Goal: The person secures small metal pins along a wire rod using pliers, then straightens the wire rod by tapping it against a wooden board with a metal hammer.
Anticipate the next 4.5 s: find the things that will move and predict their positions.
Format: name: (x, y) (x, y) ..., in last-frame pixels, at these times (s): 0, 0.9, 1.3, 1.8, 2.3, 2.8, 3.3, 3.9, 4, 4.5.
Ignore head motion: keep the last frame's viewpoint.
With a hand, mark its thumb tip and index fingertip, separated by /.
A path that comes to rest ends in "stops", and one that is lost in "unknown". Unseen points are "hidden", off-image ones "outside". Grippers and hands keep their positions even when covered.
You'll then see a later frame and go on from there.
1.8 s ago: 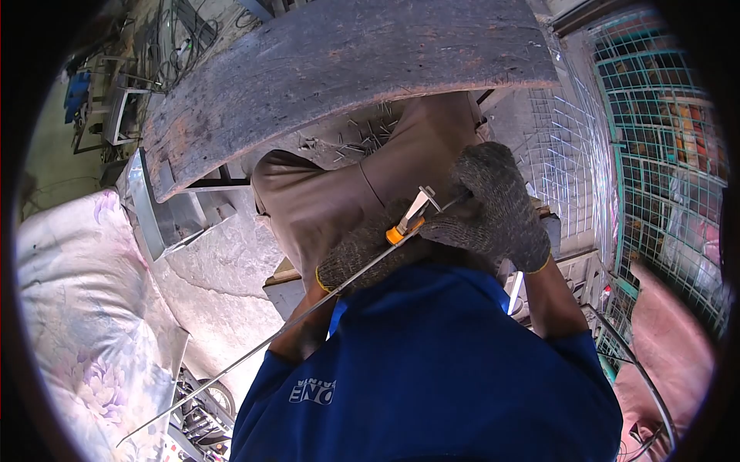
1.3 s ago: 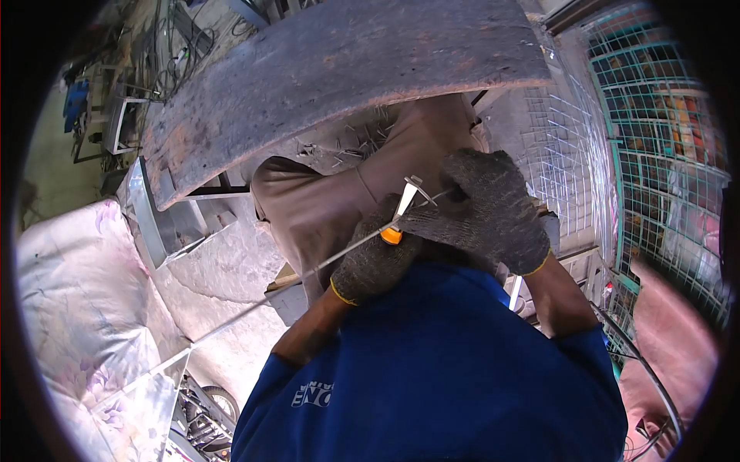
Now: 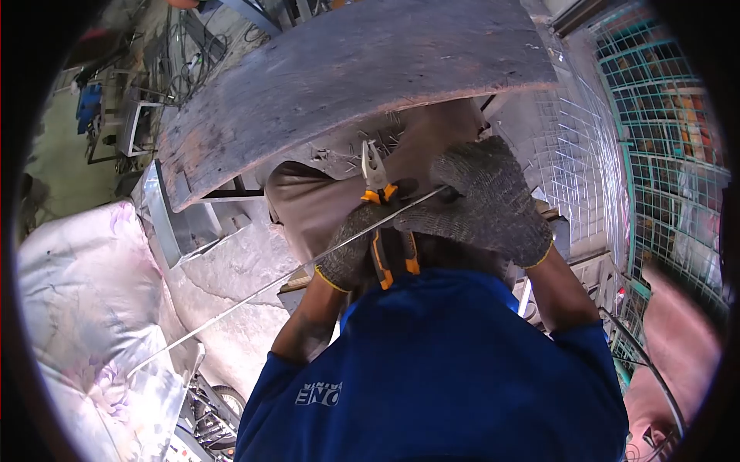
orange and black pliers: (383, 208) (410, 226) (412, 230) (412, 232) (413, 235) (399, 230) (397, 242) (393, 241) (393, 246) (377, 211)
long thin wire rod: (296, 269) (292, 271) (291, 283) (291, 308) (284, 297) (301, 320) (323, 329) (290, 282) (283, 289) (286, 274)
left hand: (397, 218)/(403, 204) (389, 238)/(403, 237) (373, 220)/(408, 231) (394, 243)/(403, 232) (399, 248)/(412, 225) (410, 229)/(415, 220) (418, 254)/(417, 223) (419, 251)/(423, 227) (417, 256)/(423, 234) (379, 228)/(392, 206)
right hand: (420, 221)/(454, 192) (440, 223)/(447, 152) (424, 217)/(443, 135) (422, 222)/(437, 138) (423, 227)/(436, 138) (445, 214)/(444, 160) (422, 241)/(440, 198) (420, 235)/(451, 202) (421, 233)/(447, 199) (412, 248)/(428, 187)

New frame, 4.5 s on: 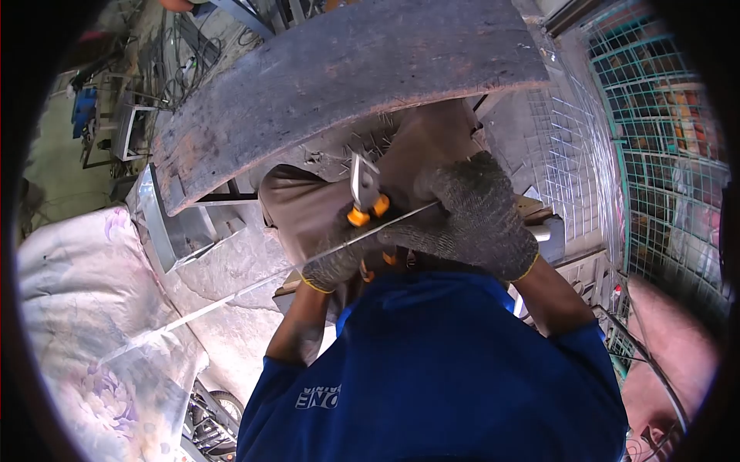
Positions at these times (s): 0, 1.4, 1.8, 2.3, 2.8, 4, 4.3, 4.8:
orange and black pliers: (370, 211) (396, 233) (394, 232) (385, 232) (387, 240) (385, 252) (379, 248) (375, 246)
long thin wire rod: (280, 275) (278, 310) (278, 309) (305, 311) (295, 332) (265, 303) (266, 305) (258, 288)
left hand: (372, 228)/(385, 206) (362, 238)/(385, 228) (368, 235)/(391, 218) (390, 243)/(405, 228) (399, 255)/(403, 224) (407, 263)/(413, 247) (400, 264)/(410, 258) (395, 258)/(402, 238)
right hand: (405, 248)/(420, 186) (400, 245)/(419, 136) (402, 243)/(421, 137) (413, 231)/(424, 156) (420, 229)/(436, 183) (413, 230)/(420, 194) (405, 234)/(425, 197) (412, 231)/(425, 198)

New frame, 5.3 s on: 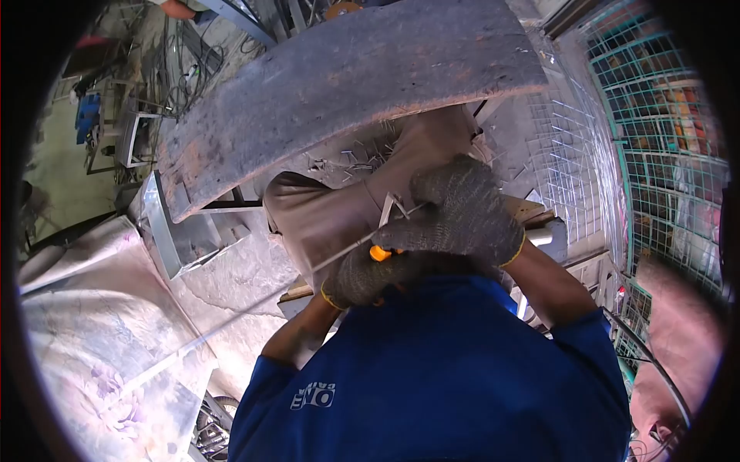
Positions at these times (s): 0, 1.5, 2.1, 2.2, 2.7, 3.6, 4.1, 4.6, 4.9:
orange and black pliers: (382, 248) (408, 226) (408, 229) (409, 229) (412, 223) (387, 247) (384, 248) (380, 216) (394, 229)
long thin wire rod: (277, 291) (267, 306) (262, 293) (264, 295) (263, 295) (299, 336) (281, 295) (266, 312) (261, 297)
left hand: (404, 270)/(411, 256) (364, 242)/(382, 231) (356, 232)/(391, 238) (361, 236)/(393, 241) (375, 249)/(394, 241) (405, 261)/(407, 240) (412, 254)/(413, 235) (383, 226)/(397, 217) (391, 248)/(397, 234)
right hand: (399, 232)/(415, 198) (401, 247)/(411, 146) (410, 244)/(423, 145) (409, 245)/(425, 145) (402, 247)/(420, 144) (422, 238)/(418, 183) (411, 244)/(429, 208) (410, 248)/(416, 211) (409, 243)/(413, 197)

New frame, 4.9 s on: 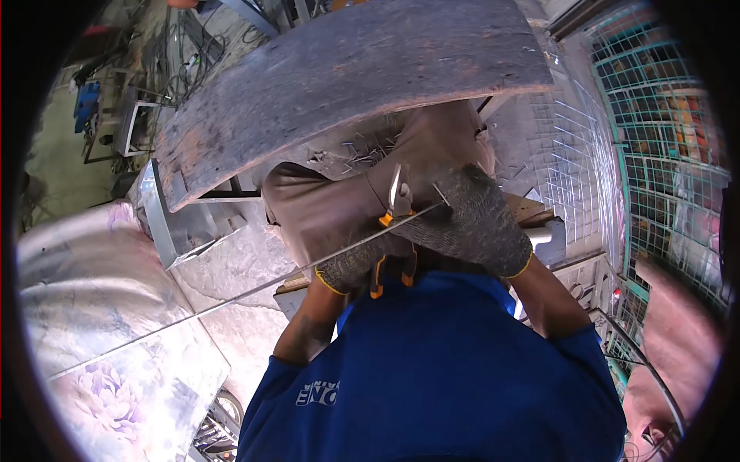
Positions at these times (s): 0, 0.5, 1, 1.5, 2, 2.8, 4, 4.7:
orange and black pliers: (395, 222) (399, 236) (405, 237) (400, 239) (402, 237) (406, 233) (406, 244) (375, 204)
long thin wire rod: (260, 288) (279, 315) (272, 307) (289, 315) (287, 324) (242, 255) (243, 258) (275, 217)
left hand: (392, 241)/(398, 227) (382, 251)/(392, 237) (382, 255)/(387, 251) (356, 225)/(394, 240) (360, 227)/(399, 240) (372, 222)/(409, 237) (426, 258)/(428, 248) (388, 218)/(393, 201)
right hand: (412, 236)/(418, 189) (416, 235)/(425, 169) (413, 228)/(429, 157) (417, 228)/(424, 163) (416, 227)/(417, 171) (419, 218)/(418, 182) (406, 232)/(417, 185) (411, 212)/(424, 166)

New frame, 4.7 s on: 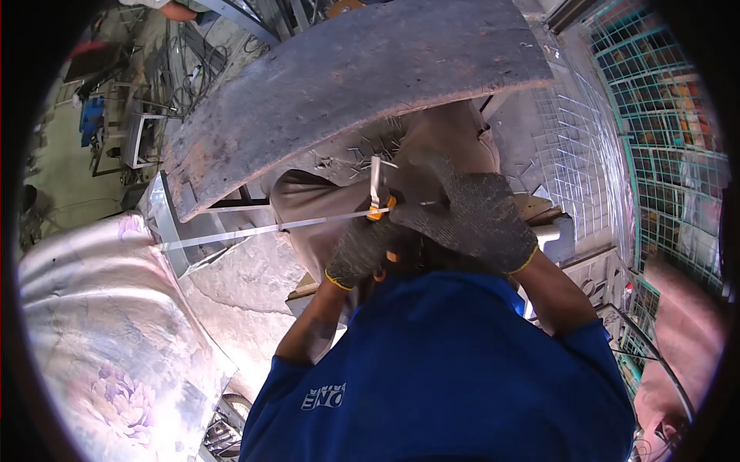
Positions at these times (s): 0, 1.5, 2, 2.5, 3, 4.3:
orange and black pliers: (380, 209) (343, 209) (349, 200) (303, 188) (365, 122) (448, 170)
long thin wire rod: (281, 226) (326, 213) (244, 204) (226, 187) (379, 105) (465, 196)
left hand: (394, 222)/(398, 205) (350, 194)/(367, 189) (363, 197)/(370, 191) (304, 180)/(322, 167) (343, 97)/(365, 100) (464, 188)/(470, 190)
right hand: (414, 216)/(425, 170) (615, 125)/(581, 91) (491, 147)/(497, 114) (465, 196)/(459, 169) (533, 233)/(527, 200) (393, 282)/(386, 246)

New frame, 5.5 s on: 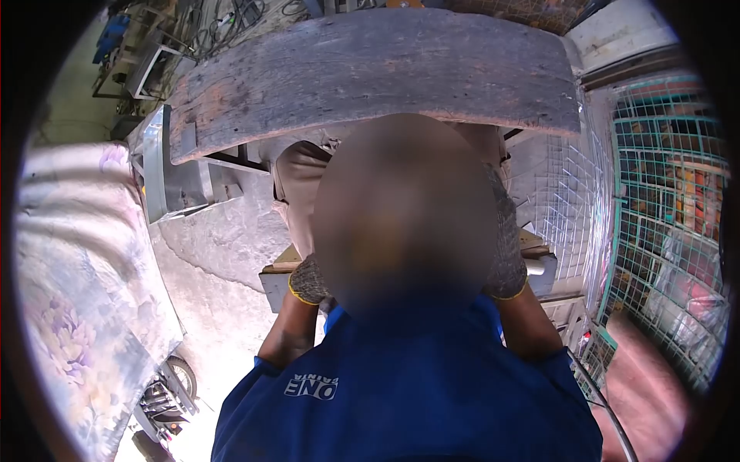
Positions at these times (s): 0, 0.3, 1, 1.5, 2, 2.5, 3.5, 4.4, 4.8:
orange and black pliers: (398, 229) (377, 239) (372, 252) (377, 246) (381, 243) (384, 233) (399, 228) (404, 217) (404, 203)
long thin wire rod: (442, 208) (428, 207) (462, 204) (483, 201) (490, 197) (492, 193) (519, 190) (518, 193) (528, 194)
left hand: (368, 234)/(394, 231) (397, 256)/(395, 225) (391, 274)/(390, 256) (402, 265)/(403, 248) (411, 263)/(411, 239) (416, 247)/(410, 239) (426, 253)/(425, 235) (405, 239)/(417, 229) (402, 218)/(416, 210)
right hand: (426, 221)/(429, 193) (424, 226)/(424, 191) (451, 234)/(449, 189) (433, 220)/(426, 195) (465, 207)/(438, 184) (459, 216)/(440, 194) (473, 208)/(465, 184) (462, 201)/(464, 160) (463, 207)/(466, 164)

